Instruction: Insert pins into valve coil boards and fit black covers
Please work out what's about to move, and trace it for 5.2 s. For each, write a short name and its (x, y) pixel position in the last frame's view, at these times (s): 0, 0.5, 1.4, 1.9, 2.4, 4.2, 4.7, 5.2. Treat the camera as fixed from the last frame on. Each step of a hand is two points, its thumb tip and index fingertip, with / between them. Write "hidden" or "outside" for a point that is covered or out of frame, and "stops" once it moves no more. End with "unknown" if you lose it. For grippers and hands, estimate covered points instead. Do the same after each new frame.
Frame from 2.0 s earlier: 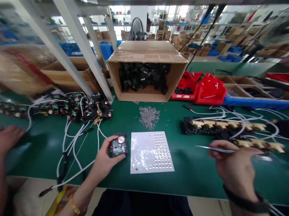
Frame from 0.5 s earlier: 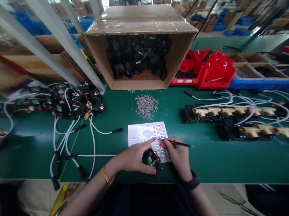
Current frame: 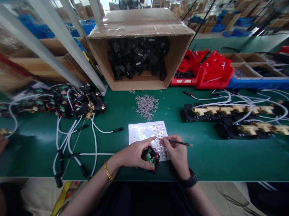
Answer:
valve coil unit with brass fitting and white cable: (150, 157) (139, 136) (139, 133) stops
metal tweezers: (176, 142) (168, 137) (159, 128) (162, 129) (162, 134) (163, 133) (170, 116) (175, 103)
black plastic cover: hidden hidden hidden hidden hidden hidden (127, 71) (162, 100)
left hand: (154, 172)/(158, 139) (146, 148)/(136, 128) (141, 141)/(140, 133) (143, 142)/(143, 130) (146, 146)/(139, 127) (143, 145)/(141, 135) unknown
right hand: (163, 138)/(166, 138) (166, 136)/(165, 138) (158, 126)/(158, 129) (159, 127)/(159, 129) (159, 132)/(159, 134) (153, 136)/(152, 136) (126, 73)/(129, 74) (165, 105)/(168, 103)

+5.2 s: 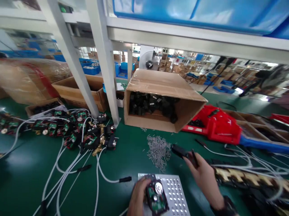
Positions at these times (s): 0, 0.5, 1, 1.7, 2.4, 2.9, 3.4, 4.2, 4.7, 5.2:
valve coil unit with brass fitting and white cable: (156, 196) (160, 201) outside outside (166, 210) (165, 207) stops
metal tweezers: (195, 158) hidden hidden hidden hidden (182, 208) outside outside outside outside
black plastic cover: (179, 151) (205, 204) outside outside (170, 209) (165, 206) (165, 205) (200, 215) stops
left hand: outside/(150, 181) outside/(156, 184) outside/(177, 200) outside/(179, 200) outside/(161, 188) (161, 189)/(166, 188) outside/(163, 187) outside/(162, 191) stops
right hand: (184, 159)/(185, 155) (206, 212)/(208, 189) (192, 211)/(180, 196) (193, 215)/(178, 193) outside/(165, 201) outside/(164, 199) outside/(172, 186) outside outside outside

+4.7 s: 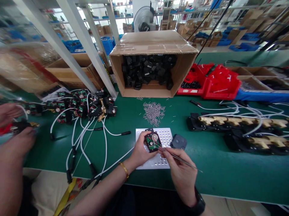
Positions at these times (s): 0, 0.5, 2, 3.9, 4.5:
metal tweezers: (178, 158) (177, 157) (210, 142) (167, 140) hidden
black plastic cover: (179, 142) (179, 142) (179, 142) (154, 140) (157, 142)
left hand: (159, 151)/(151, 133) (158, 151)/(151, 134) (159, 153)/(150, 133) (151, 143)/(152, 130) (149, 148)/(144, 130)
right hand: (164, 154)/(165, 150) (163, 152)/(162, 152) (208, 135)/(198, 140) (154, 147)/(154, 143) unknown

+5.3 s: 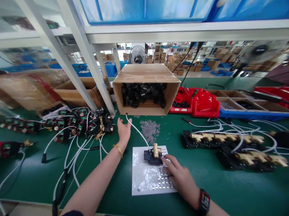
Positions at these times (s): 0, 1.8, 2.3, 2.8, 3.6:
metal tweezers: hidden hidden hidden (158, 128) (175, 164)
right hand: (171, 164)/(162, 156) (159, 153)/(156, 150) (153, 135)/(158, 127) (160, 131)/(160, 131) (164, 163)/(165, 164)

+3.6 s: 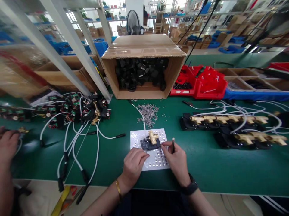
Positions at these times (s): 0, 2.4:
valve coil unit with brass fitting and white cable: (151, 142) (165, 138)
right hand: (162, 145)/(163, 146) (158, 144)/(160, 133)

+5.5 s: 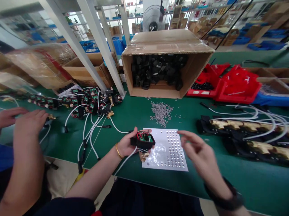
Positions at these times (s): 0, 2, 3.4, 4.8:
metal tweezers: hidden (212, 88) hidden (192, 165)
valve coil unit with brass fitting and white cable: (144, 142) (144, 136) (155, 148) (161, 173)
left hand: (138, 126)/(151, 132) (148, 146)/(141, 127) (159, 159)/(155, 139) (161, 191)/(166, 174)

